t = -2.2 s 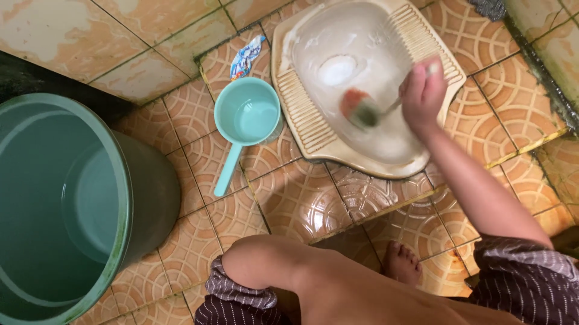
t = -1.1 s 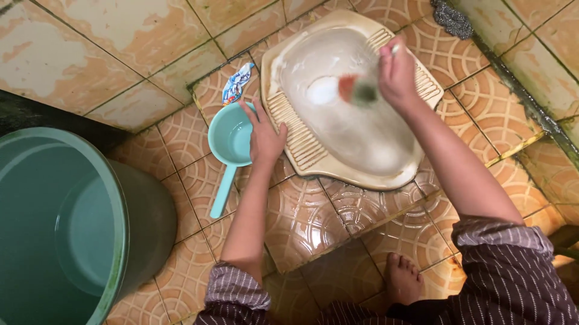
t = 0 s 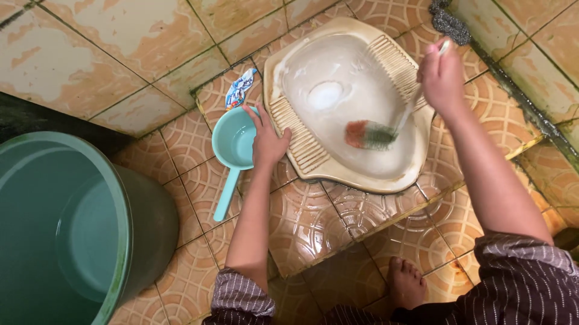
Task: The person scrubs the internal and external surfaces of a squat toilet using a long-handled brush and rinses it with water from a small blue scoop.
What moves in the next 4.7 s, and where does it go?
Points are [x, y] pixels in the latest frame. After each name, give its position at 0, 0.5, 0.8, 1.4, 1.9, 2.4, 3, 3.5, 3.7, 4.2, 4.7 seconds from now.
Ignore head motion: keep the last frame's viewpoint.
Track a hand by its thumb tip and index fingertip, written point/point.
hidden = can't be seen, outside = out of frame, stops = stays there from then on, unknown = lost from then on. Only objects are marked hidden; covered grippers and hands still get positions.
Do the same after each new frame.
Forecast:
long-handled toilet brush with red and green bristles: [398, 126] [377, 123] [401, 137] [380, 114] [380, 124] [370, 107] [367, 87] [364, 81] [377, 87] [387, 118] [362, 113]
right hand: [426, 51]/[421, 66] [430, 54]/[421, 67] [454, 41]/[440, 59] [396, 112]/[394, 118] [352, 163]/[353, 161] [352, 157]/[351, 157] [356, 134]/[358, 135] [347, 119]/[354, 122] [391, 87]/[392, 99] [451, 58]/[443, 73] [433, 60]/[421, 77]

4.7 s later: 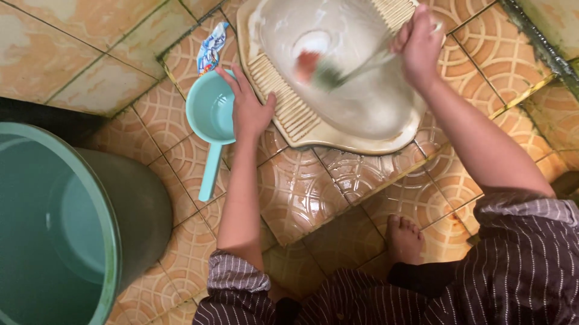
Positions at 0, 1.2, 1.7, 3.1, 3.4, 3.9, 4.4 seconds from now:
long-handled toilet brush with red and green bristles: [353, 73] [369, 41] [336, 75] [345, 86] [348, 91] [375, 65] [368, 97]
right hand: [431, 2]/[417, 24] [394, 3]/[385, 26] [369, 8]/[368, 33] [378, 52]/[378, 52] [381, 56]/[376, 54] [393, 56]/[395, 53] [405, 71]/[407, 67]

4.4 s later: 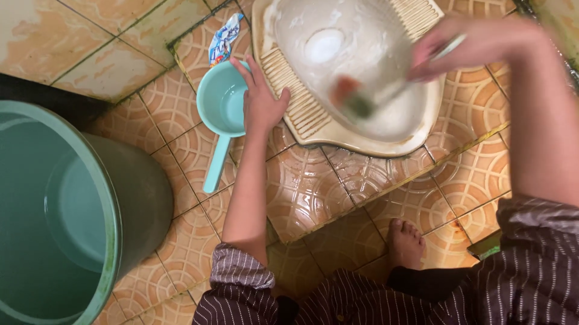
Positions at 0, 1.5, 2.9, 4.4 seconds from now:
long-handled toilet brush with red and green bristles: [384, 97] [363, 67] [344, 70] [415, 106]
right hand: [424, 72]/[425, 69] [394, 37]/[398, 42] [375, 42]/[372, 48] [453, 57]/[447, 66]

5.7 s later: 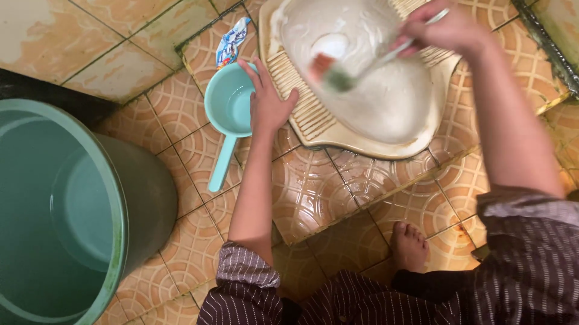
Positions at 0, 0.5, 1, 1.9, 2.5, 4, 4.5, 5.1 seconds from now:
long-handled toilet brush with red and green bristles: [365, 71] [371, 31] [351, 28] [395, 70] [381, 50] [388, 89] [409, 105] [382, 92]
right hand: [400, 29]/[398, 38] [370, 28]/[371, 32] [357, 58]/[366, 57] [411, 57]/[412, 63] [385, 34]/[384, 52] [434, 65]/[427, 79] [451, 60]/[441, 70] [430, 67]/[421, 82]

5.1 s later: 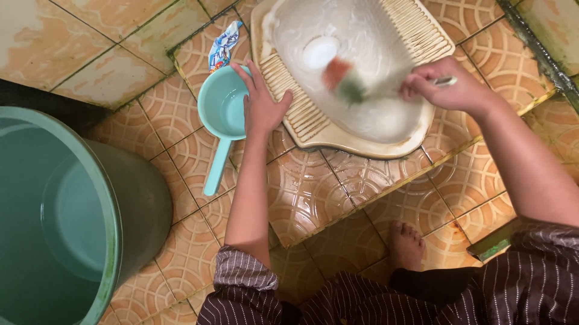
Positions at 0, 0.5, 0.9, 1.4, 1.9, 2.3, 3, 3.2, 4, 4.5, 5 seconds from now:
long-handled toilet brush with red and green bristles: [376, 95] [392, 97] [390, 83] [364, 58] [371, 77] [389, 66] [394, 92] [370, 82] [352, 84] [367, 72] [413, 109]
right hand: [423, 71]/[414, 85] [429, 62]/[424, 78] [427, 46]/[420, 66] [380, 39]/[378, 53] [395, 42]/[390, 57] [420, 25]/[414, 43] [420, 51]/[416, 67] [404, 73]/[398, 81] [384, 66]/[380, 76] [388, 39]/[383, 52] [473, 68]/[477, 78]

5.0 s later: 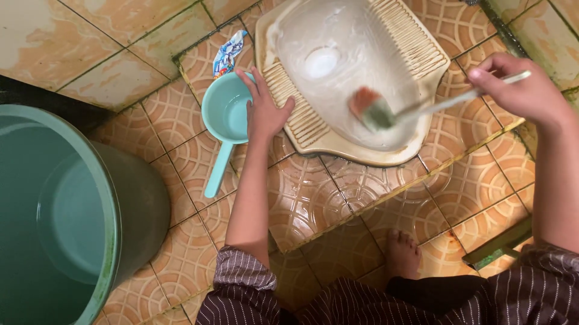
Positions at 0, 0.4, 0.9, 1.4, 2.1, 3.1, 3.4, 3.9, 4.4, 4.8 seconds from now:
long-handled toilet brush with red and green bristles: [413, 114] [394, 104] [350, 93] [328, 29] [334, 20] [367, 15] [308, 72] [368, 21] [358, 25] [312, 69]
right hand: [471, 75]/[474, 85] [445, 100]/[436, 96] [394, 119]/[402, 108] [347, 73]/[347, 70] [364, 49]/[357, 49] [394, 33]/[392, 37] [344, 87]/[341, 81] [403, 58]/[401, 57] [392, 60]/[389, 49] [357, 79]/[348, 68]

